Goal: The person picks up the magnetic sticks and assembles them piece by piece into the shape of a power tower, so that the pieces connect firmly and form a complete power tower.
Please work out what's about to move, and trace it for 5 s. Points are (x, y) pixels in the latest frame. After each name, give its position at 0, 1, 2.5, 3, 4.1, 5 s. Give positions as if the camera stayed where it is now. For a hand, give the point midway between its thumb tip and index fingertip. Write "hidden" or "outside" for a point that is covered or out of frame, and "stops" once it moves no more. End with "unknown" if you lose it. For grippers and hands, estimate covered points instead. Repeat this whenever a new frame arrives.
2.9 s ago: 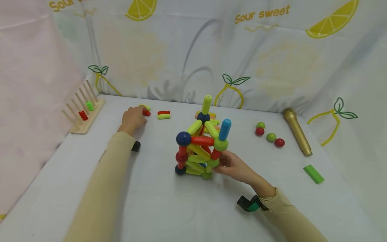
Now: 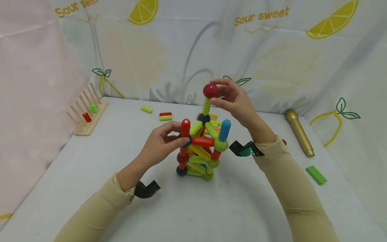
red magnetic ball: (284, 142) (273, 143) (231, 119) stops
green magnetic ball: (271, 137) (271, 137) (271, 138) (254, 116) (187, 114) (187, 114)
right hand: (209, 91) (268, 143) (266, 134) (250, 113) (200, 104) (225, 122)

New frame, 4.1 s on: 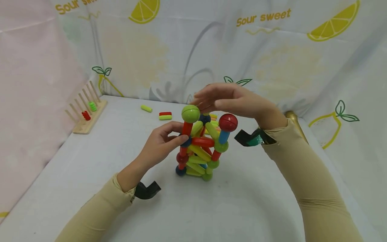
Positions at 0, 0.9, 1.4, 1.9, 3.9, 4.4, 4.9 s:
right hand: (202, 104) (225, 122) unknown

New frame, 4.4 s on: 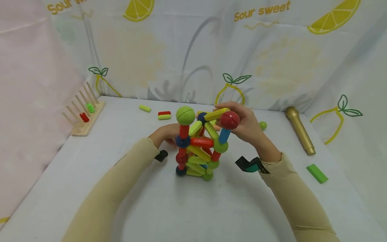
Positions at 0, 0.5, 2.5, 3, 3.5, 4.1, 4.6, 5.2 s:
long orange magnetic stick: hidden hidden hidden hidden (222, 109) (231, 91) (199, 108) (203, 127)

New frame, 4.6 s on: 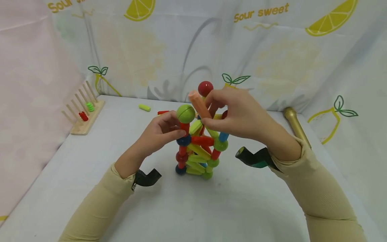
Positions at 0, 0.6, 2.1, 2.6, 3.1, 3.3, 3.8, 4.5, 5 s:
red magnetic ball: (206, 88) (206, 88) (206, 88) (206, 88) (206, 88) (206, 88) (206, 88) (198, 95) (206, 88)
long orange magnetic stick: (200, 107) (204, 126) (205, 130) stops
long lime magnetic stick: hidden hidden hidden hidden hidden (217, 105) (208, 82) (174, 77) (183, 73)
left hand: (183, 127) (181, 126) (181, 134) (181, 135) (182, 134) (177, 124) (189, 80) (165, 72) (171, 68)
right hand: (200, 118) (204, 134) unknown

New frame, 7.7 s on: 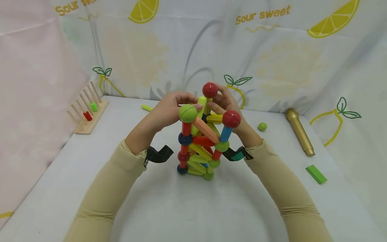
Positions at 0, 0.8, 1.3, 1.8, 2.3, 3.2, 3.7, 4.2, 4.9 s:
short lime magnetic stick: hidden hidden hidden (167, 117) (167, 117) (170, 121) (184, 95) (195, 101) (197, 101)
left hand: (197, 106) (196, 106) (183, 126) (185, 138) (163, 117) (165, 120) (183, 92) (193, 92) (200, 89)
right hand: (205, 94) (205, 95) (218, 126) (212, 149) (214, 147) stops

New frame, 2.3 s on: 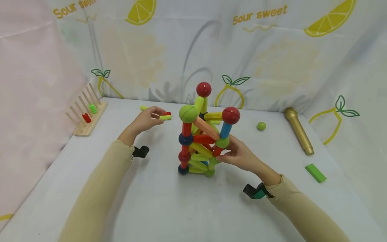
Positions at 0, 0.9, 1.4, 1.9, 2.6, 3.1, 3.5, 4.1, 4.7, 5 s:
short lime magnetic stick: (165, 118) (169, 122) (182, 96) (192, 101) (195, 101) (196, 101) (197, 102) (197, 102) (197, 102) hidden
short red magnetic stick: (167, 114) (167, 114) (167, 114) (167, 114) (167, 114) (167, 114) (167, 114) (167, 114) (166, 85) (203, 109)
left hand: (161, 118) (163, 120) (180, 93) (190, 93) (197, 89) (198, 91) (183, 93) (164, 113) (165, 89) (203, 109)

